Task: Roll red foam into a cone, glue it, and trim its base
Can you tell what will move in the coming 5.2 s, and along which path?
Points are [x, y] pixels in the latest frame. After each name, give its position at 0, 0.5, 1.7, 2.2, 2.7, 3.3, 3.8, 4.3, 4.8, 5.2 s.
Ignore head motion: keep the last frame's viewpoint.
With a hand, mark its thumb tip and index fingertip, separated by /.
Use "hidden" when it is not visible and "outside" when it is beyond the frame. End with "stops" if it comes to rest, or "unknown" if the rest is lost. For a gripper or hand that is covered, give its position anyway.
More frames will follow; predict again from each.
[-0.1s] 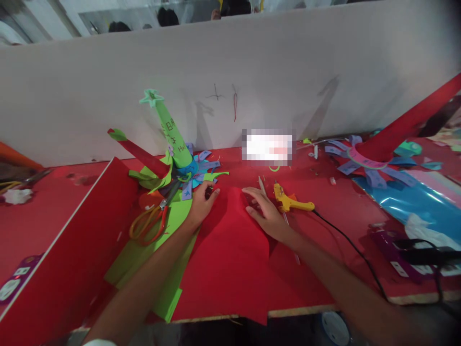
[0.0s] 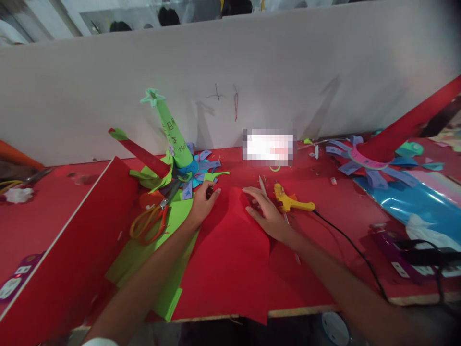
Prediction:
red foam sheet: [231, 247] [231, 246] [240, 240] [241, 241] [241, 242] [246, 245] [250, 247] [249, 251] [247, 253] [244, 256]
right hand: [247, 206]/[241, 191] [248, 206]/[242, 192] [261, 193]/[264, 197] [258, 195]/[258, 193] [258, 197]/[257, 189] [257, 200]/[253, 190] [256, 201]/[251, 191] [257, 200]/[251, 192] [253, 205]/[244, 194] [249, 215]/[235, 201]

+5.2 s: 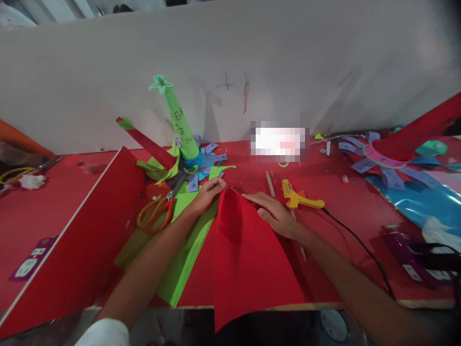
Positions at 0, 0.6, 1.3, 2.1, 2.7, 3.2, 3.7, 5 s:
red foam sheet: [249, 250] [247, 252] [247, 252] [247, 257] stops
left hand: [226, 184]/[223, 191] [228, 184]/[224, 191] [235, 189]/[230, 194] [236, 193]/[231, 185] [237, 196]/[236, 188] [234, 194]/[235, 183] stops
right hand: [256, 210]/[241, 195] [248, 215]/[236, 203] [247, 218]/[235, 207] [241, 216]/[231, 205] [239, 218]/[230, 202] [249, 207]/[236, 197] [249, 205]/[236, 195] [251, 200]/[241, 193]

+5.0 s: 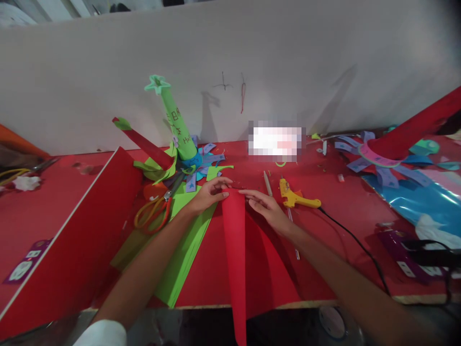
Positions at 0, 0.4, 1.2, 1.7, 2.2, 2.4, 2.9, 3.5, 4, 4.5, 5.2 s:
red foam sheet: [242, 258] [241, 258] [242, 258] [243, 258] [245, 258] [245, 258] [248, 258] [247, 258] [250, 260] [246, 262] [257, 265]
right hand: [248, 200]/[239, 193] [247, 201]/[239, 196] [248, 201]/[238, 195] [249, 200]/[239, 195] [256, 209]/[240, 195] [257, 210]/[240, 195] [258, 208]/[242, 196] [259, 208]/[243, 199] [255, 211]/[239, 202] [243, 211]/[232, 207] [240, 214]/[233, 198]

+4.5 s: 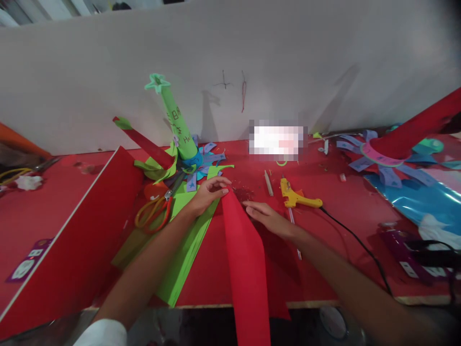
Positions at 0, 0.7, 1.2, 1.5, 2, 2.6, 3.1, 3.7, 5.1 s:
red foam sheet: [247, 261] [258, 264] [258, 263] [264, 264] [262, 262] [263, 257] [260, 253] [273, 253] [260, 258]
left hand: [230, 190]/[229, 184] [230, 188]/[228, 183] [231, 190]/[230, 184] [230, 190]/[230, 184] [231, 190]/[229, 185] [230, 189]/[229, 184] [230, 189]/[228, 187] [230, 201]/[230, 191] [230, 194]/[231, 183]
right hand: [244, 210]/[233, 206] [241, 213]/[234, 198] [239, 215]/[232, 199] [241, 214]/[232, 201] [241, 207]/[229, 207] [241, 205]/[231, 208] [239, 209]/[232, 216] [245, 203]/[236, 217] [241, 209]/[236, 191]

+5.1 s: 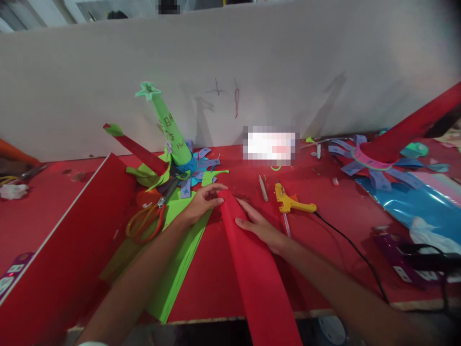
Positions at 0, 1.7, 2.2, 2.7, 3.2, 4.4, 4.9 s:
red foam sheet: [255, 267] [195, 254] [237, 251] [236, 243] [238, 238] [243, 256] [238, 244]
right hand: [235, 217]/[230, 198] [235, 215]/[238, 192] [254, 196]/[255, 191] [260, 192]/[261, 191] [264, 189]/[263, 189] [264, 189]/[262, 190] [263, 190]/[261, 193]

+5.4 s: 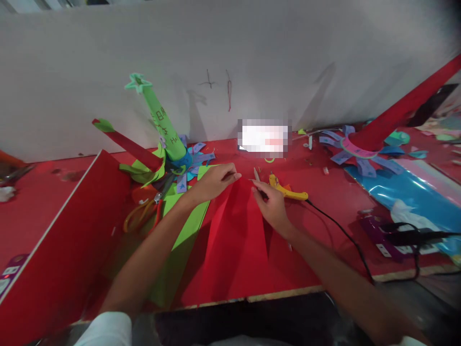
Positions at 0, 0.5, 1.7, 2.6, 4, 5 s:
red foam sheet: [236, 235] [238, 242] [239, 244] [238, 256] [236, 249] [246, 252]
left hand: [242, 173]/[231, 181] [237, 176]/[230, 183] [244, 180]/[237, 174] [253, 183]/[245, 179] [245, 188]/[248, 177] [234, 174]/[236, 164]
right hand: [254, 188]/[246, 183] [251, 194]/[238, 185] [243, 194]/[239, 190] [243, 194]/[243, 194] [254, 183]/[255, 192] [250, 185]/[254, 194]

